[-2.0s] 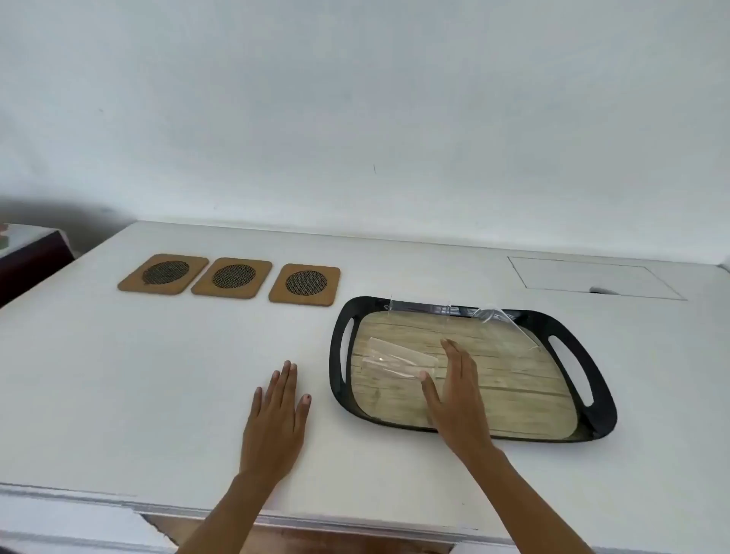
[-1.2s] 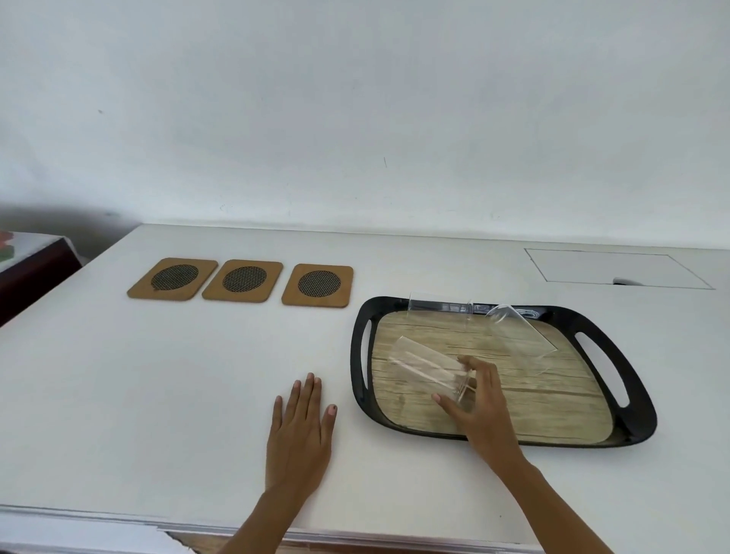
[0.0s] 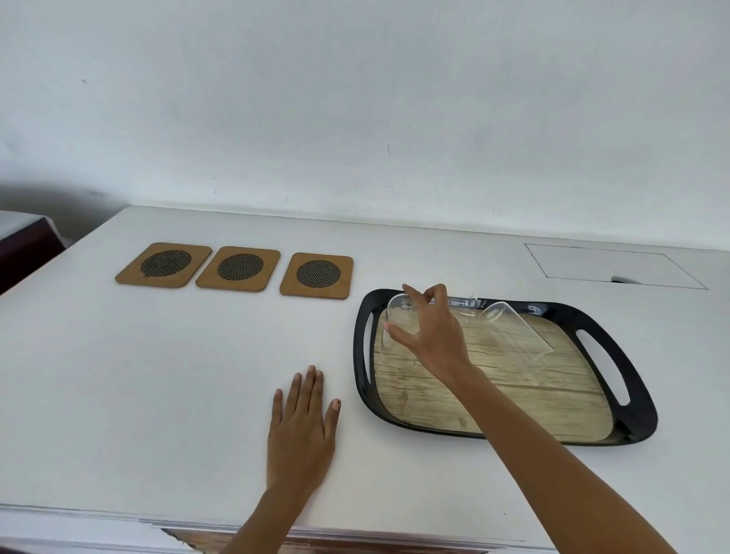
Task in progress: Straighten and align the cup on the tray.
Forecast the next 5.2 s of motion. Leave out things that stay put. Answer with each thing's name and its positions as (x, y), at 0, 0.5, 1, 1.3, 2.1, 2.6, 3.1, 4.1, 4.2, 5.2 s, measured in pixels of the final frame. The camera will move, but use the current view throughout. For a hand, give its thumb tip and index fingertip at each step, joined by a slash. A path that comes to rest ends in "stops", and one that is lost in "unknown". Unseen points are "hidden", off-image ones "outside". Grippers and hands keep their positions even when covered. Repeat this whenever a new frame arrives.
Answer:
clear drinking glass: (447, 310) (447, 310) (447, 310) (446, 311) (491, 334) (494, 325) (471, 325) stops
clear drinking glass: (519, 331) (519, 331) (519, 331) (519, 331) (519, 331) (519, 331) (519, 331) (519, 331) (525, 328) (566, 337)
right hand: (386, 321)/(406, 285) (407, 298)/(421, 280) (453, 321)/(460, 281) (452, 333)/(460, 297) (503, 337)/(487, 352) (452, 347)/(489, 331) (439, 352)/(474, 328) (514, 346)/(543, 325) (511, 347)/(549, 328) (525, 349)/(578, 326)

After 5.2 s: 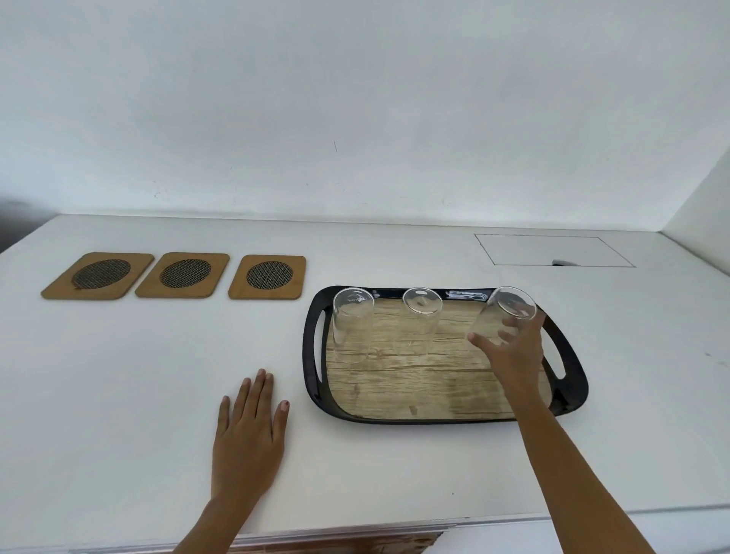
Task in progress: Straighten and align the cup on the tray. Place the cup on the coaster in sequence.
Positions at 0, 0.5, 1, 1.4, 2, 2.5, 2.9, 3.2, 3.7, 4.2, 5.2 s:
clear drinking glass: (352, 318) (352, 318) (352, 318) (352, 318) (352, 318) (352, 318) (342, 308) (303, 263) (266, 238) (261, 246) (261, 247)
left hand: (282, 407)/(265, 373) (281, 408)/(266, 373) (281, 407)/(265, 372) (281, 408)/(265, 373) (278, 408)/(263, 372) (275, 406)/(272, 380) (250, 358)/(242, 332) (242, 353)/(234, 323) (236, 348)/(233, 319) (237, 347)/(232, 318) (242, 350)/(236, 322)
right hand: (467, 333)/(514, 308) (465, 341)/(513, 316) (463, 343)/(511, 318) (466, 358)/(510, 335) (354, 359)/(384, 321) (329, 336)/(365, 309) (316, 318)/(352, 297) (280, 275)/(317, 252) (246, 248)/(278, 227) (242, 254)/(273, 234) (262, 240)/(300, 219)

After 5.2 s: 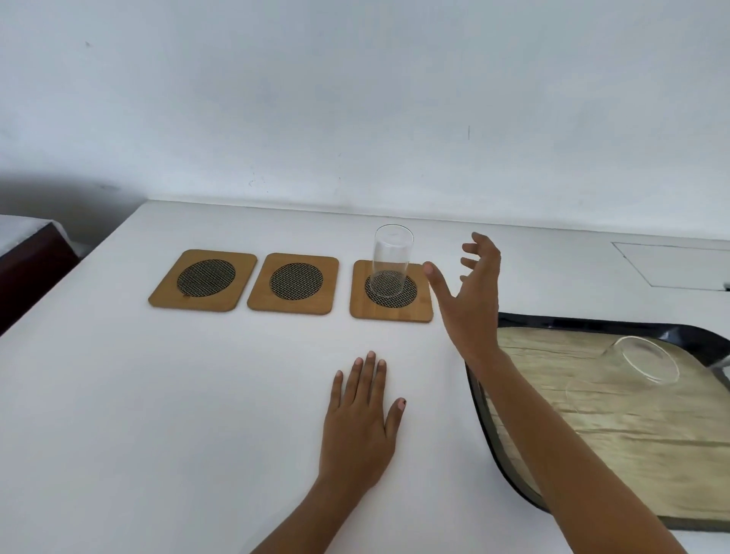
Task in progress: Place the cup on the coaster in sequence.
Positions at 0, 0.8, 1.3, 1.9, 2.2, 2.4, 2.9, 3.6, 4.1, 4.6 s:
clear drinking glass: (624, 374) (624, 374) (611, 362) (402, 276) (318, 258) (297, 255) stops
left hand: (398, 399)/(379, 357) (403, 404)/(380, 363) (404, 409)/(378, 360) (302, 370)/(286, 335) (296, 368)/(283, 334) (295, 368)/(283, 333) (293, 365)/(282, 331) (293, 366)/(283, 332) (330, 398)/(314, 359) (436, 431)/(410, 390)
right hand: (429, 264)/(471, 236) (584, 381)/(663, 363) (567, 368)/(624, 346) (364, 292)/(408, 260) (288, 275)/(327, 244) (271, 270)/(307, 237) (268, 267)/(299, 240) (281, 270)/(321, 237) (485, 353)/(513, 326) (715, 452)/outside

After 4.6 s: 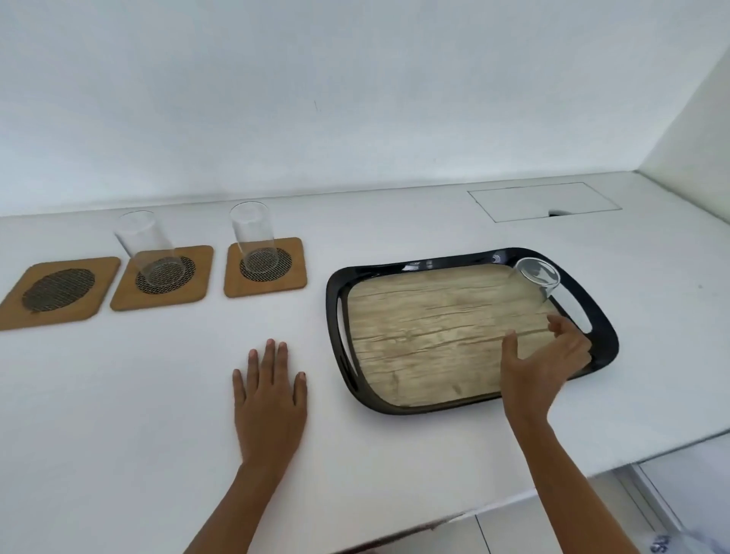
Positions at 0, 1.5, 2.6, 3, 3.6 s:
clear drinking glass: (528, 289) (286, 264) (13, 258) stops
left hand: (299, 376)/(279, 349) (129, 367)/(113, 346) (22, 381)/outside stops
right hand: (510, 336)/(548, 324) (251, 285)/(292, 253) outside/(28, 239) outside/(29, 236) (1, 282)/(47, 238)

